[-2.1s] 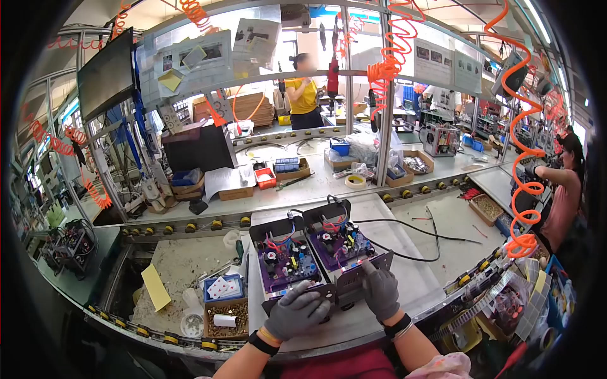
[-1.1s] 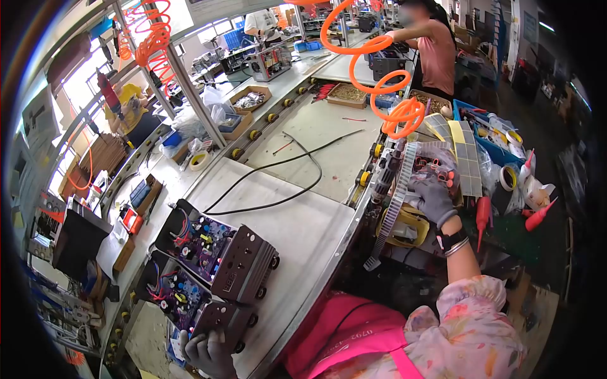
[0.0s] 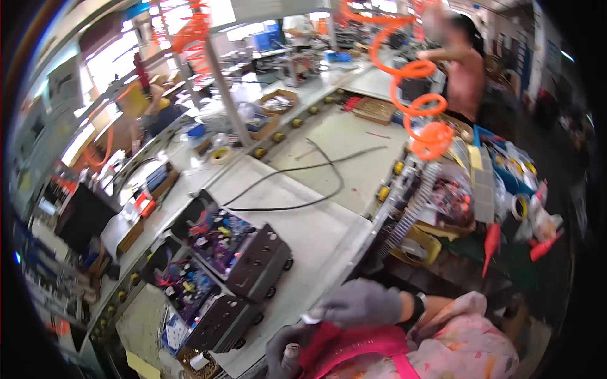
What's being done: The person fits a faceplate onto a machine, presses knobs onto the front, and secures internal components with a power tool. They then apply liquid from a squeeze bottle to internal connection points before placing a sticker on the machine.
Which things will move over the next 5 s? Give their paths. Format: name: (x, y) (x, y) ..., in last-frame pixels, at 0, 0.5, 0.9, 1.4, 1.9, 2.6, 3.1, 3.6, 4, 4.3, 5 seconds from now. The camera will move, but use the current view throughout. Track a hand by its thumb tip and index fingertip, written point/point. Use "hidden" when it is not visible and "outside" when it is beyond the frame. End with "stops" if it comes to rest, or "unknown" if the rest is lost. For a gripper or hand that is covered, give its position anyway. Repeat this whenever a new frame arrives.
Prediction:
white and red faceplate: (311, 317) (275, 332) (275, 329) (277, 319) (269, 334) (275, 337) (272, 322) (281, 310) (245, 342) (240, 335) (221, 326)
white backing paper: hidden hidden hidden hidden hidden hidden (285, 348) outside outside (243, 376) hidden
left hand: (295, 342)/(303, 329) (269, 335)/(277, 326) (271, 331)/(281, 325) (256, 337)/(273, 345) (269, 337)/(285, 335) (267, 336)/(277, 333) (257, 356)/(260, 350) (229, 375)/(224, 362) (233, 366)/(232, 359) (222, 359)/(225, 354) (202, 348)/(207, 345)
right hand: (330, 318)/(319, 313) (288, 341)/(269, 331) (291, 340)/(273, 330) (297, 346)/(274, 340) (290, 341)/(268, 331) (284, 337)/(264, 327) (291, 305)/(284, 302) (298, 306)/(294, 305) (285, 335)/(267, 317) (264, 318)/(262, 315) (241, 307)/(240, 305)

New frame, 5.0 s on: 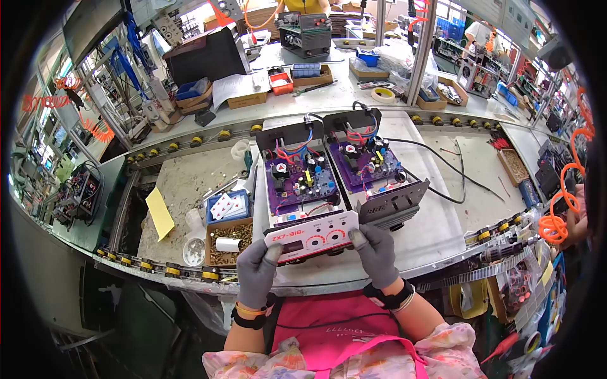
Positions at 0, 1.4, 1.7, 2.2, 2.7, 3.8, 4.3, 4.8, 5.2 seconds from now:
long strip of white labels: (484, 271) (484, 271) (484, 271) (484, 271) (484, 271) (484, 271) (484, 271) (498, 258) (497, 263)
left hand: (276, 245)/(281, 244) (276, 241)/(276, 246) (277, 240)/(275, 247) (278, 239)/(265, 243) (280, 247)/(274, 238) (276, 244)/(267, 226) (278, 245)/(271, 233) stops
right hand: (352, 234)/(348, 231) (350, 232)/(349, 232) (348, 232)/(352, 236) (345, 227)/(358, 232) (418, 249)/(422, 251) (506, 277)/(512, 266) (507, 276)/(510, 267) (513, 278)/(513, 263) (505, 286)/(511, 266)

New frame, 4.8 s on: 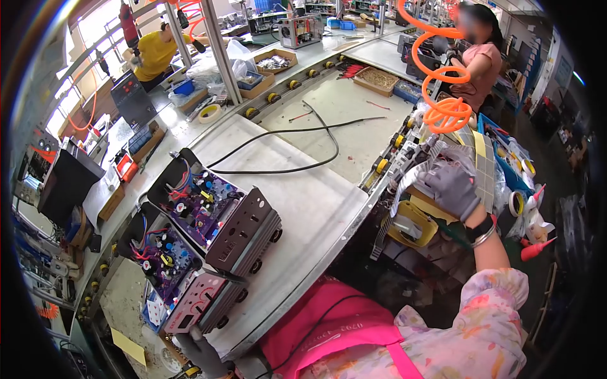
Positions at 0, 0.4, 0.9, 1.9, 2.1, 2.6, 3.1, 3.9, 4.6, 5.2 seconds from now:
white and red faceplate: hidden hidden (430, 186) (264, 310) (263, 310) (276, 321) (280, 285) (264, 312) (249, 292) (245, 253)
white backing paper: hidden hidden hidden hidden hidden (277, 333) (216, 362) (244, 342) (245, 346) (248, 306)
long strip of white labels: (406, 183) (410, 185) (407, 186) (403, 200) stops
left hand: (190, 327)/(184, 320) (190, 327)/(183, 320) (223, 352)/(210, 339) (261, 306)/(269, 306) (261, 309)/(268, 306) (262, 320)/(264, 313) (185, 355)/(188, 352) (230, 324)/(232, 317) (222, 316)/(224, 307) (219, 278)/(221, 276)
right hand: (437, 189)/(425, 177) (436, 199)/(428, 177) (443, 182)/(441, 176) (278, 320)/(257, 300) (281, 321)/(256, 300) (275, 315)/(266, 305) (313, 255)/(306, 250) (264, 222)/(259, 200) (297, 245)/(287, 245) (281, 233)/(279, 235)

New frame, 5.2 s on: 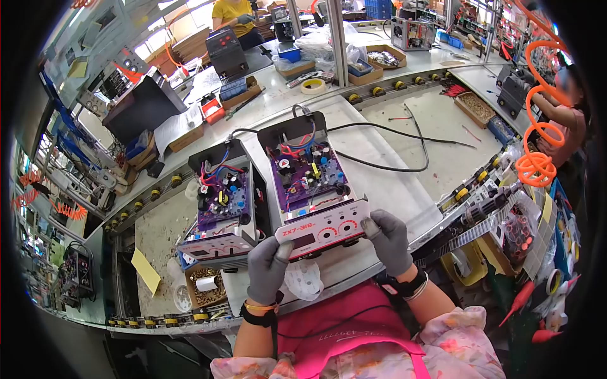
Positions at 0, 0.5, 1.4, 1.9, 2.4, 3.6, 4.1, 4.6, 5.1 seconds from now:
white backing paper: (303, 280) (303, 278) (305, 275) (303, 272) (281, 347) hidden hidden hidden hidden
left hand: (289, 244)/(289, 242) (290, 244)/(291, 239) (290, 239)/(284, 250) (292, 238)/(280, 236) (273, 311)/(277, 297) (213, 329)/(214, 324) (225, 330)/(225, 326) unknown
right hand: (364, 222)/(361, 224) (365, 219)/(362, 224) (363, 214)/(359, 221) (356, 214)/(371, 218) (348, 231)/(356, 210) (321, 239)/(306, 225) (526, 227)/(527, 223) unknown

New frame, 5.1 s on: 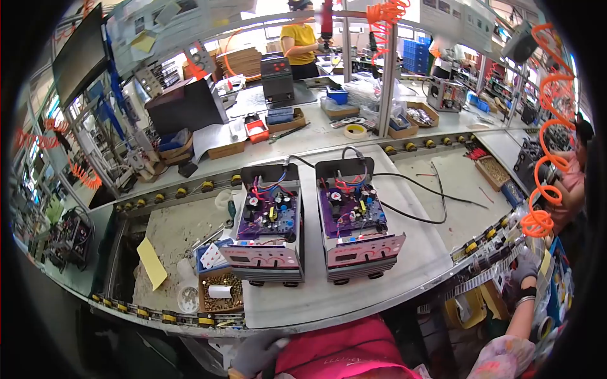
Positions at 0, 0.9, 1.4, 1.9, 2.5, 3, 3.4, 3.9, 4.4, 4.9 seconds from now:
red and black knob: hidden hidden hidden (338, 332) (404, 275) (389, 261) (386, 260) stops
left hand: (283, 343)/(284, 336) (311, 344)/(311, 336) (340, 309)/(359, 311) (334, 314)/(349, 316) (340, 317)/(347, 309) (343, 319)/(352, 311) (344, 323)/(354, 312) (349, 321)/(359, 314) (352, 323)/(360, 311) (347, 329)/(358, 316)
right hand: (515, 272)/(520, 261) (530, 254)/(529, 246) (463, 295)/(464, 283) (334, 334)/(335, 318) (395, 275)/(397, 263) (386, 264)/(388, 250) (380, 264)/(385, 249) (377, 262)/(382, 251) (377, 268)/(383, 256) (348, 338)/(340, 324)

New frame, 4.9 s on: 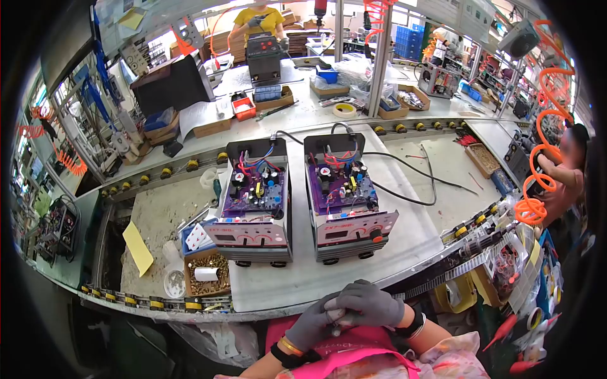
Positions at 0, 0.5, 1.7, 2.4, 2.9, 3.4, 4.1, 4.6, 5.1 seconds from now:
open welding machine with purple circuit board: (255, 202) (255, 202) (255, 202) (255, 202) (255, 202) (255, 202) (252, 201) (270, 211) (258, 215)
red and black knob: (337, 323) (347, 313) (354, 243) (353, 243) (360, 235) stops
red and black knob: hidden hidden (326, 320) (325, 320) (321, 314) (311, 319) hidden hidden (320, 262)
left hand: (339, 311)/(350, 298) (338, 313)/(350, 304) (329, 307)/(342, 303) (327, 306)/(341, 303) (317, 299)/(336, 299) (313, 308)/(315, 295) (258, 265)/(262, 269) (299, 282)/(302, 278) (283, 283)/(287, 281)
right hand: (340, 321)/(331, 306) (345, 323)/(333, 305) (356, 245)/(356, 232) (352, 243)/(355, 239) (340, 279)/(339, 261) (319, 321)/(302, 302) (338, 267)/(324, 263) (348, 256)/(336, 252) (312, 269)/(309, 251)

